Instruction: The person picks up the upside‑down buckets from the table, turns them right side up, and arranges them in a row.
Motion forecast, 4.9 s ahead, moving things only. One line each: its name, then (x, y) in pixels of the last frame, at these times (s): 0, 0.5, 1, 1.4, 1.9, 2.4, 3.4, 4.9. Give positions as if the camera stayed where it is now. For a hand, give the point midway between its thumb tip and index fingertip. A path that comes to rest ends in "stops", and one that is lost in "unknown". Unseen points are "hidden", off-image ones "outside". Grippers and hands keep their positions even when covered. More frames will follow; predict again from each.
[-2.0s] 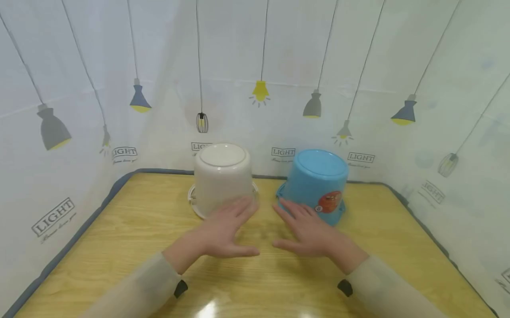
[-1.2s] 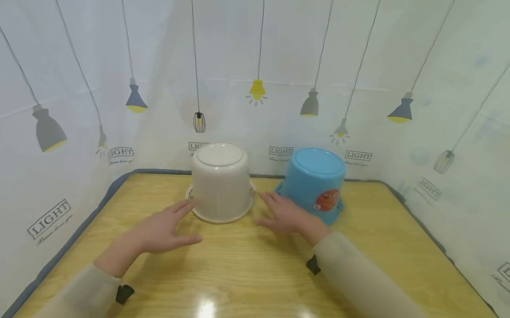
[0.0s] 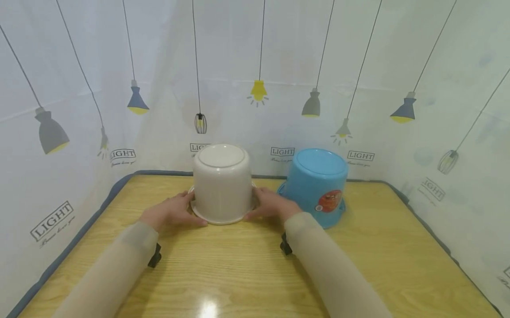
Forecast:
white plastic bucket: (222, 184) (221, 184) (220, 184) (218, 179) (217, 176) (217, 169) (215, 156) (213, 170)
left hand: (207, 202) (206, 203) (204, 202) (199, 198) (197, 195) (193, 188) (186, 175) (179, 172)
right hand: (246, 198) (244, 198) (243, 198) (243, 195) (244, 193) (248, 189) (254, 173) (253, 167)

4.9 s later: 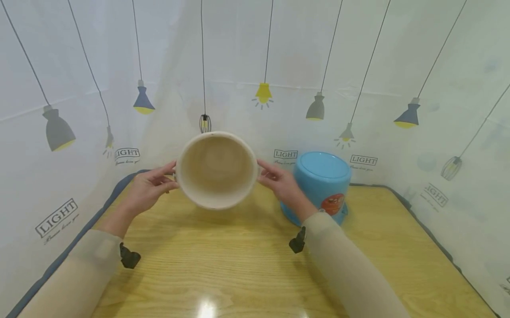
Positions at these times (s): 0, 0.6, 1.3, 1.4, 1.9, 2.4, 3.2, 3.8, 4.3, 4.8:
left hand: (183, 173) (183, 166) (185, 157) (186, 156) (191, 153) (192, 154) (191, 170) (211, 207) (246, 224) (276, 221)
right hand: (257, 168) (257, 164) (260, 158) (260, 157) (259, 154) (259, 153) (261, 168) (270, 197) (285, 218) (321, 225)

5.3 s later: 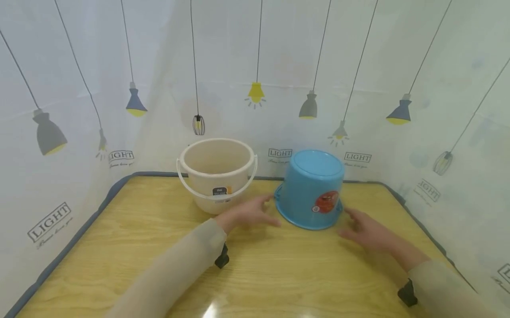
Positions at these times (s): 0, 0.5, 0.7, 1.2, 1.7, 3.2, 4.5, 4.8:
blue plastic bucket: (312, 189) (312, 189) (312, 189) (311, 189) (311, 189) (308, 178) (317, 168) (318, 171)
left hand: (278, 206) (284, 203) (282, 204) (282, 203) (282, 204) (282, 194) (283, 184) (283, 183)
right hand: (337, 216) (329, 210) (326, 210) (325, 210) (325, 209) (333, 198) (348, 188) (351, 186)

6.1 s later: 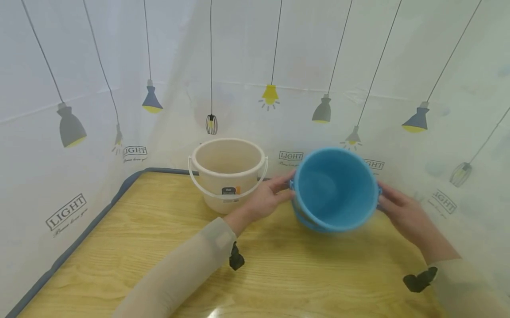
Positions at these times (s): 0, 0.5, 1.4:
blue plastic bucket: (334, 190) (333, 186) (325, 184)
left hand: (297, 178) (294, 168) (290, 158)
right hand: (366, 185) (367, 175) (356, 167)

